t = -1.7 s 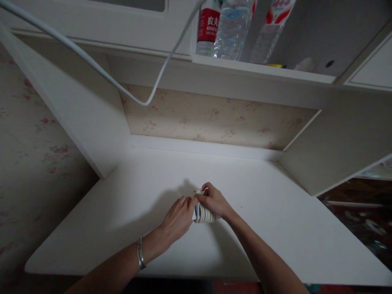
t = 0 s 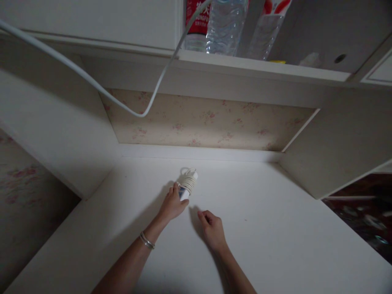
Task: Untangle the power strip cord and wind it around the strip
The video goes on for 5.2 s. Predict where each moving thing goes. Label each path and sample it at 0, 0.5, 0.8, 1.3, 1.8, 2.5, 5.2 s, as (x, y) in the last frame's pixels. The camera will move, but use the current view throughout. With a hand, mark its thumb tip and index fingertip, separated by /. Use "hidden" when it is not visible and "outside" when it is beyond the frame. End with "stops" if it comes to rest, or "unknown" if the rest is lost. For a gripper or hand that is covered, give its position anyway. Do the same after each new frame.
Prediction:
white power strip with blue sockets and cord: (186, 186) (187, 187) (186, 187) (186, 188) (185, 190) (262, 183) (262, 183)
left hand: (186, 200)/(177, 182) (187, 196)/(178, 181) (187, 196)/(179, 182) (185, 198)/(178, 184) (178, 203)/(175, 202) (178, 213)/(171, 223) (178, 215)/(171, 225)
right hand: (200, 212)/(199, 222) (198, 214)/(198, 224) (198, 215)/(198, 225) (198, 215)/(198, 225) (197, 216)/(197, 226) (186, 208)/(193, 198) (260, 197)/(264, 197)

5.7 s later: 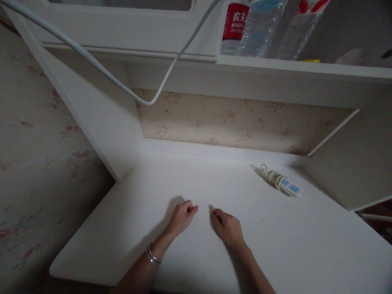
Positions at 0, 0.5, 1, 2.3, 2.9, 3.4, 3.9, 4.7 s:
right hand: (214, 215)/(212, 216) (215, 215)/(214, 216) (216, 215)/(214, 217) (216, 215)/(214, 218) (216, 215)/(214, 217) (216, 215)/(214, 217) (228, 202)/(225, 207) (274, 181)/(277, 172)

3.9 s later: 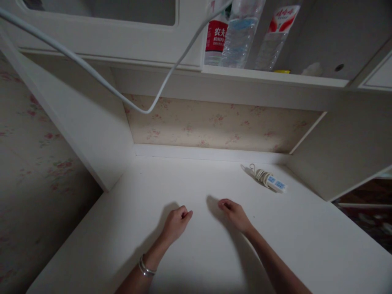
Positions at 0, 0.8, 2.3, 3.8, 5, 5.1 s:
white power strip with blue sockets and cord: (272, 181) (267, 178) (183, 196) (184, 208) (180, 205) (182, 209)
left hand: (191, 212)/(184, 220) (190, 207)/(184, 216) (190, 219)/(189, 197) (183, 211)/(190, 212) (182, 209)/(188, 207) (183, 212)/(189, 210)
right hand: (221, 203)/(219, 208) (262, 179)/(265, 170) (186, 201)/(192, 191) (210, 193)/(212, 196) (197, 208)/(190, 211) (194, 204)/(187, 210)

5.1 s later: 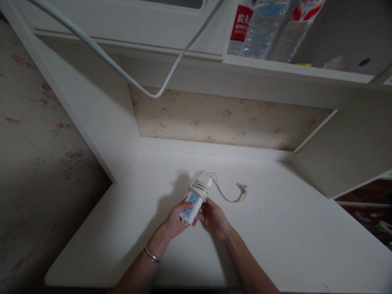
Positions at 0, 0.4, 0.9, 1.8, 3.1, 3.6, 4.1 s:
white power strip with blue sockets and cord: (196, 200) (200, 205) (198, 206) (189, 193) (189, 194) (196, 206) (184, 191)
left hand: (193, 204)/(198, 202) (193, 211)/(200, 209) (192, 210)/(198, 206) (187, 198)/(192, 194) (187, 199)/(192, 194) (188, 213)/(196, 207) (182, 197)/(186, 196)
right hand: (203, 197)/(197, 202) (201, 188)/(192, 193) (214, 180)/(209, 177) (201, 193)/(197, 200) (200, 197)/(194, 202) (218, 178)/(214, 181) (226, 187)/(225, 189)

